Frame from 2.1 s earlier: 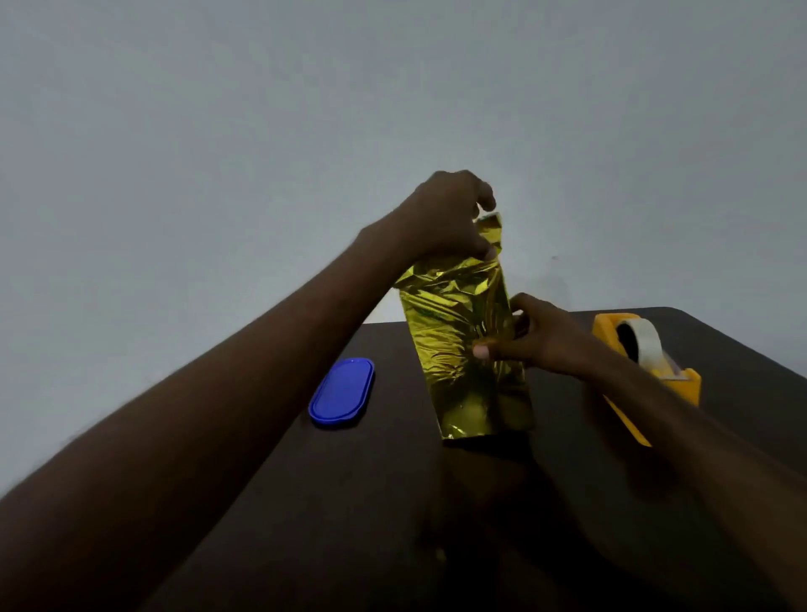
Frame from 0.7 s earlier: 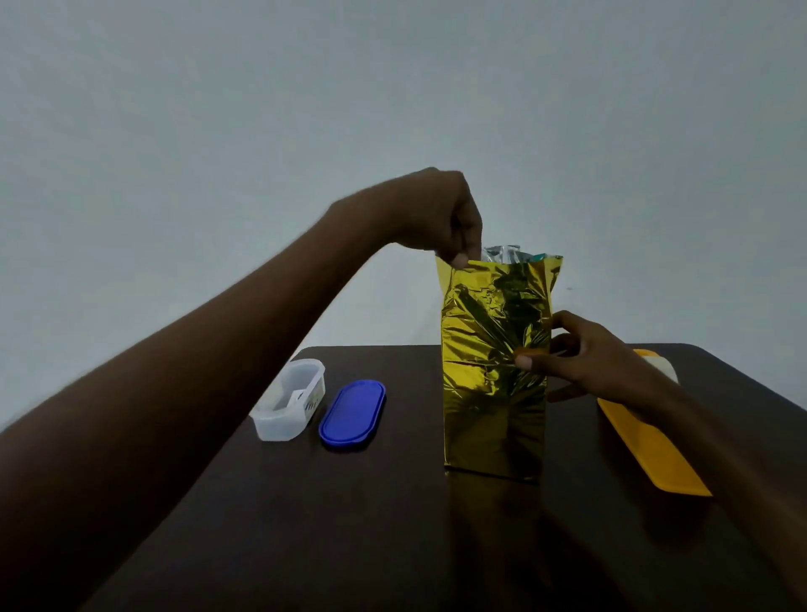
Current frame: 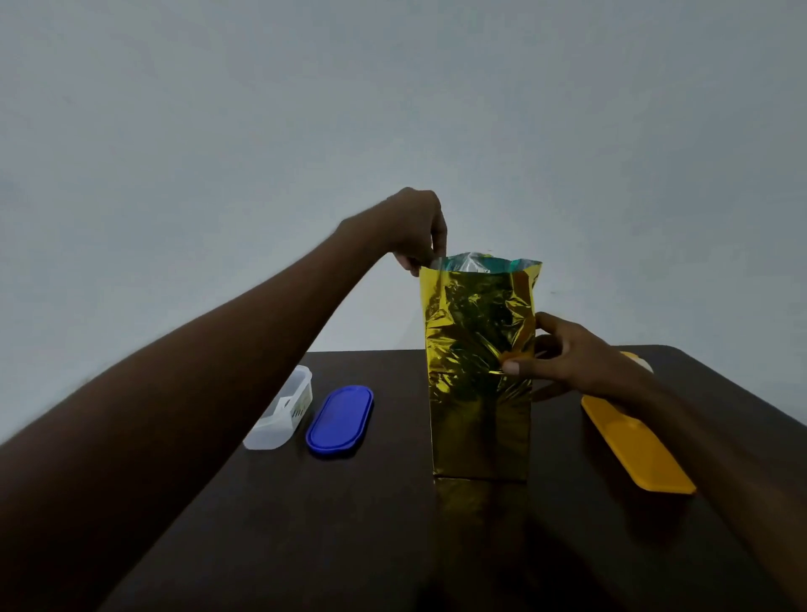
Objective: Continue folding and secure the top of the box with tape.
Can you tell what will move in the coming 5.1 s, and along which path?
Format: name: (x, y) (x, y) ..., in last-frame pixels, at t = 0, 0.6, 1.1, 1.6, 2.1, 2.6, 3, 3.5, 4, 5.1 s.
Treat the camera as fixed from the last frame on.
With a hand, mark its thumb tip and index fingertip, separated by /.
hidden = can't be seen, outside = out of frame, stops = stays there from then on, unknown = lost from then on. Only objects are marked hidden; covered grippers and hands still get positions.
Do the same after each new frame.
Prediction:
left hand: (428, 264)/(433, 261) (509, 231)/(515, 235) (534, 264)/(510, 267) (526, 274)/(507, 280) (532, 245)/(518, 270) (508, 238)/(502, 236) (454, 253)/(464, 241) (432, 307)/(436, 308) (450, 304)/(453, 301) (436, 307)/(436, 305)
right hand: (506, 369)/(508, 336) (503, 369)/(503, 332) (502, 363)/(503, 333) (511, 352)/(507, 321) (523, 353)/(511, 320) (525, 354)/(514, 319) (519, 354)/(515, 323) (522, 356)/(512, 314) (524, 354)/(509, 315) (520, 351)/(508, 320)

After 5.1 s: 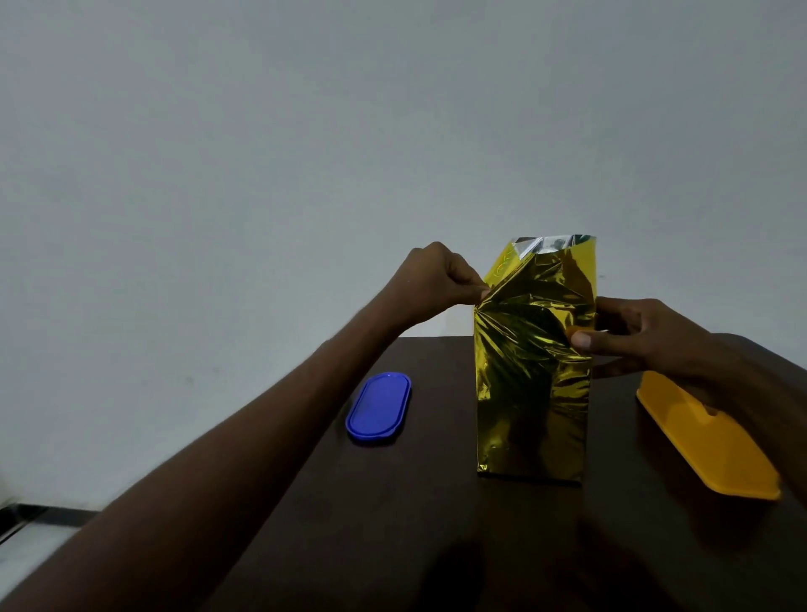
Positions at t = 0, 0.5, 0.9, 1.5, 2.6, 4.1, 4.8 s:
gold foil-wrapped box: (533, 366) (535, 368) (536, 370) (535, 374) (539, 378) stops
left hand: (483, 291)/(482, 289) (489, 293)/(494, 289) (495, 291)/(502, 286) (506, 294)/(510, 287) (520, 306)/(516, 294) (530, 303)/(529, 291) (534, 308)/(533, 288)
right hand: (579, 338)/(564, 305) (582, 341)/(559, 307) (564, 307)/(591, 231) (544, 301)/(546, 295) (565, 313)/(550, 304) (562, 351)/(550, 308) (623, 323)/(630, 268)

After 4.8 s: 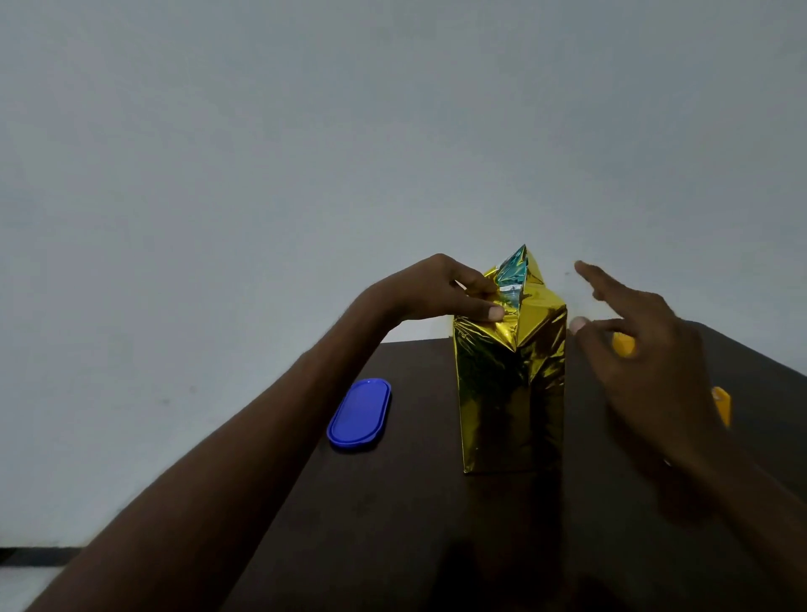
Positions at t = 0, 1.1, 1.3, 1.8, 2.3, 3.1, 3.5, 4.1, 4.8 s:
gold foil-wrapped box: (511, 375) (529, 373) stops
piece of clear tape: hidden hidden hidden (701, 386) (706, 410) (672, 339) (540, 254) (529, 282) (533, 292)
left hand: (497, 308)/(497, 288) (520, 306)/(523, 284) (521, 306)/(524, 284) (522, 307)/(526, 286) (536, 307)/(527, 287) (522, 309)/(525, 288) (521, 306)/(520, 284) (519, 304)/(516, 294) (521, 303)/(522, 285)
right hand: (576, 317)/(580, 265) (680, 366)/(696, 369) (658, 363)/(688, 369) (709, 388)/(710, 400) (708, 415)/(708, 424) (670, 331)/(663, 340) (534, 241)/(542, 250) (528, 271)/(542, 275) (529, 284)/(546, 282)

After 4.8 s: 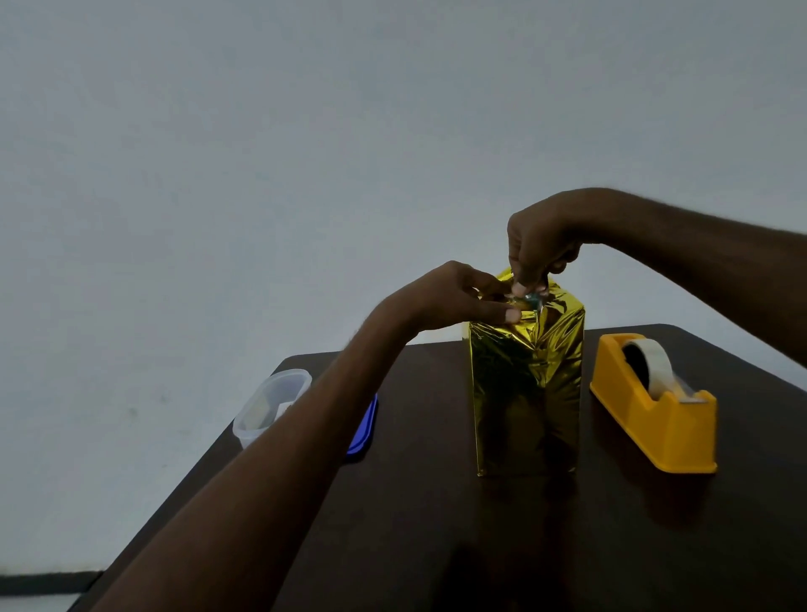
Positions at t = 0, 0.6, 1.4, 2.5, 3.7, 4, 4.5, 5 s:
gold foil-wrapped box: (527, 381) (526, 377) (526, 376) (527, 381) (501, 370) (511, 375) (507, 376) (517, 366)
left hand: (515, 309)/(514, 290) (503, 308)/(509, 292) (509, 311)/(514, 293) (513, 308)/(513, 288) (478, 294)/(462, 294) (461, 288)/(451, 278) (491, 288)/(481, 237) (502, 287)/(491, 262)
right hand: (521, 289)/(537, 287) (513, 274)/(543, 237) (506, 290)/(540, 284) (514, 293)/(535, 302) (543, 237)/(550, 250) (499, 314)/(497, 298) (519, 337)/(518, 309) (549, 327)/(544, 303)

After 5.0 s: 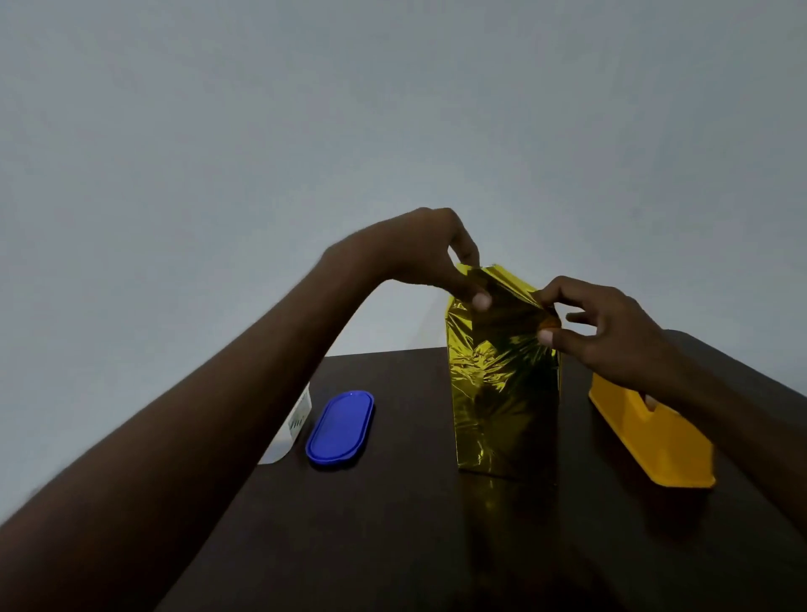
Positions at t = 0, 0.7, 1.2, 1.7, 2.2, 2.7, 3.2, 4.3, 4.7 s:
left hand: (488, 296)/(479, 270) (484, 282)/(480, 266) (426, 277)/(428, 278) (465, 302)/(470, 299) (474, 304)/(482, 297) (471, 277)/(455, 278) (470, 234)/(489, 240) (430, 286)/(433, 289) (466, 304)/(473, 301)
right hand: (538, 335)/(533, 311) (553, 316)/(542, 319) (528, 282)/(555, 315) (524, 302)/(536, 320) (532, 300)/(537, 317) (531, 299)/(545, 319) (530, 300)/(544, 323) (526, 298)/(548, 321) (527, 311)/(540, 322)

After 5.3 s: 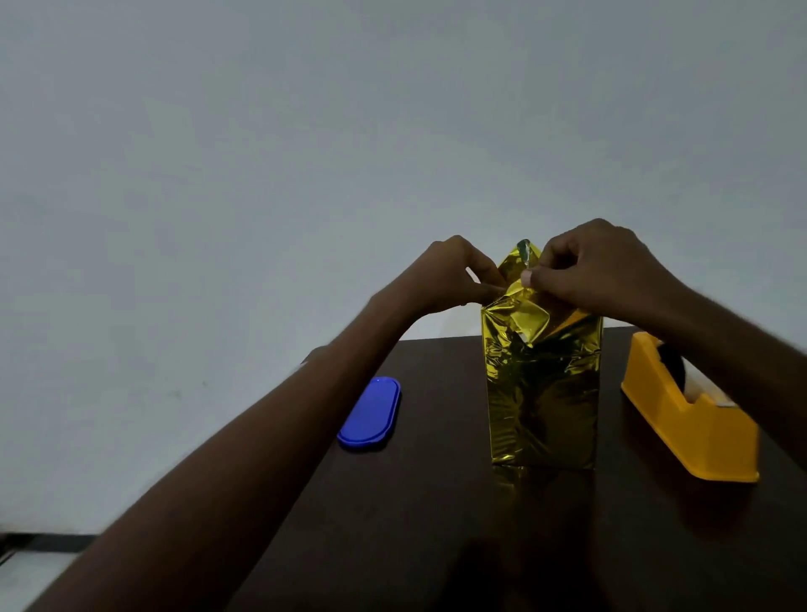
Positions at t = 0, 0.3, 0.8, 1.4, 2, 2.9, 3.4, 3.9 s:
left hand: (495, 291)/(500, 287) (497, 291)/(500, 289) (504, 295)/(503, 288) (508, 293)/(510, 283) (507, 292)/(523, 280) (534, 295)/(533, 277) (533, 300)/(530, 281) (527, 304)/(526, 287)
right hand: (516, 269)/(532, 284) (523, 250)/(542, 265) (529, 302)/(534, 289) (548, 321)/(538, 319) (530, 331)/(537, 295) (568, 290)/(547, 286) (573, 291)/(536, 285) (603, 273)/(572, 268)

